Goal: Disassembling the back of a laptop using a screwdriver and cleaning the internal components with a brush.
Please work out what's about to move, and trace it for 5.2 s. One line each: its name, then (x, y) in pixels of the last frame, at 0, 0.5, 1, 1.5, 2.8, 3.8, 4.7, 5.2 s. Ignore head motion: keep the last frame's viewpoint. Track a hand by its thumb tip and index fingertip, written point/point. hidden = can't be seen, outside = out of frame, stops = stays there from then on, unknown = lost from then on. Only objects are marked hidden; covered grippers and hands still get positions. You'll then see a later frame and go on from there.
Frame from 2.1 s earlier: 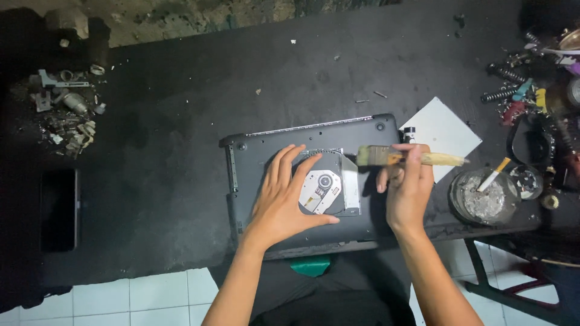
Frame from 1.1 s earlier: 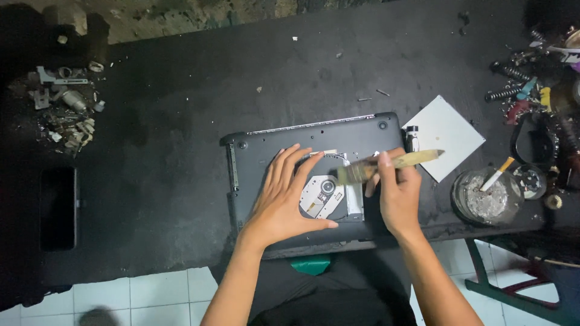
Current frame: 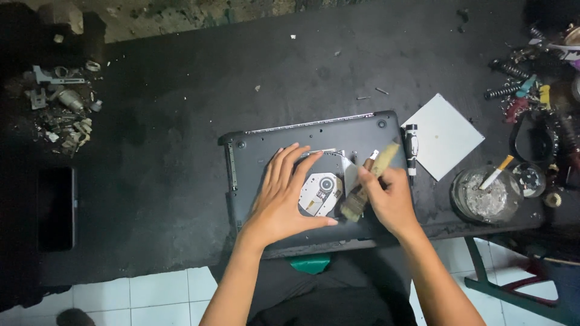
wooden-handled paintbrush: (369, 182) (424, 160) (426, 161) (435, 162) (441, 174) (429, 172) (426, 171) (389, 166)
left hand: (330, 227)/(321, 154) (330, 227)/(321, 155) (311, 180)/(303, 145) (272, 179)/(284, 141) (275, 188)/(261, 127) (327, 197)/(315, 149) (309, 177)/(313, 151) (332, 231)/(311, 149)
right hand: (361, 168)/(363, 192) (447, 146)/(413, 152) (455, 149)/(420, 150) (468, 155)/(434, 147) (466, 161)/(427, 144) (454, 154)/(416, 159) (452, 153)/(416, 157) (406, 151)/(375, 153)

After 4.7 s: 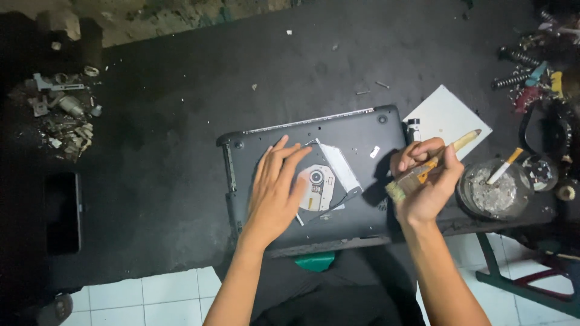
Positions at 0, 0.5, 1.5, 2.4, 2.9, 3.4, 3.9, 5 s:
wooden-handled paintbrush: (429, 167) (389, 163) (296, 163) (331, 207) (341, 207) (322, 157) (292, 145) (361, 178)
laptop optical disc drive: (318, 183) (317, 187) (307, 186) (311, 184) stops
left hand: (306, 177)/(310, 149) (332, 231)/(308, 148) (303, 232)/(255, 158) (301, 229)/(269, 160) (303, 228)/(275, 161) (303, 229)/(275, 164) (302, 228)/(270, 164) (303, 226)/(277, 166)
right hand: (456, 147)/(417, 152) (406, 147)/(375, 150) (282, 170)/(289, 169) (319, 208)/(324, 211) (328, 207)/(333, 210) (310, 158)/(321, 161) (278, 149)/(289, 150) (351, 180)/(358, 182)

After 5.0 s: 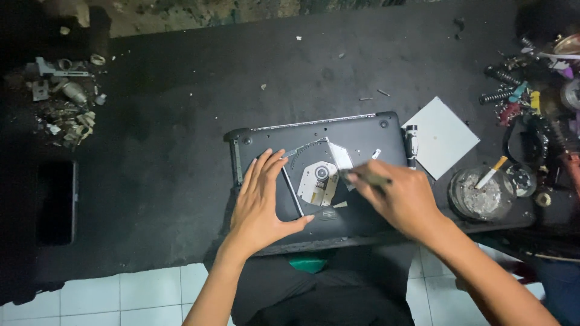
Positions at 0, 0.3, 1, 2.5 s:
wooden-handled paintbrush: (365, 177) (308, 152) (336, 153) (308, 184)
right hand: (357, 179)/(362, 182) (305, 157)/(308, 153) (334, 155)/(337, 154) (299, 194)/(312, 185)

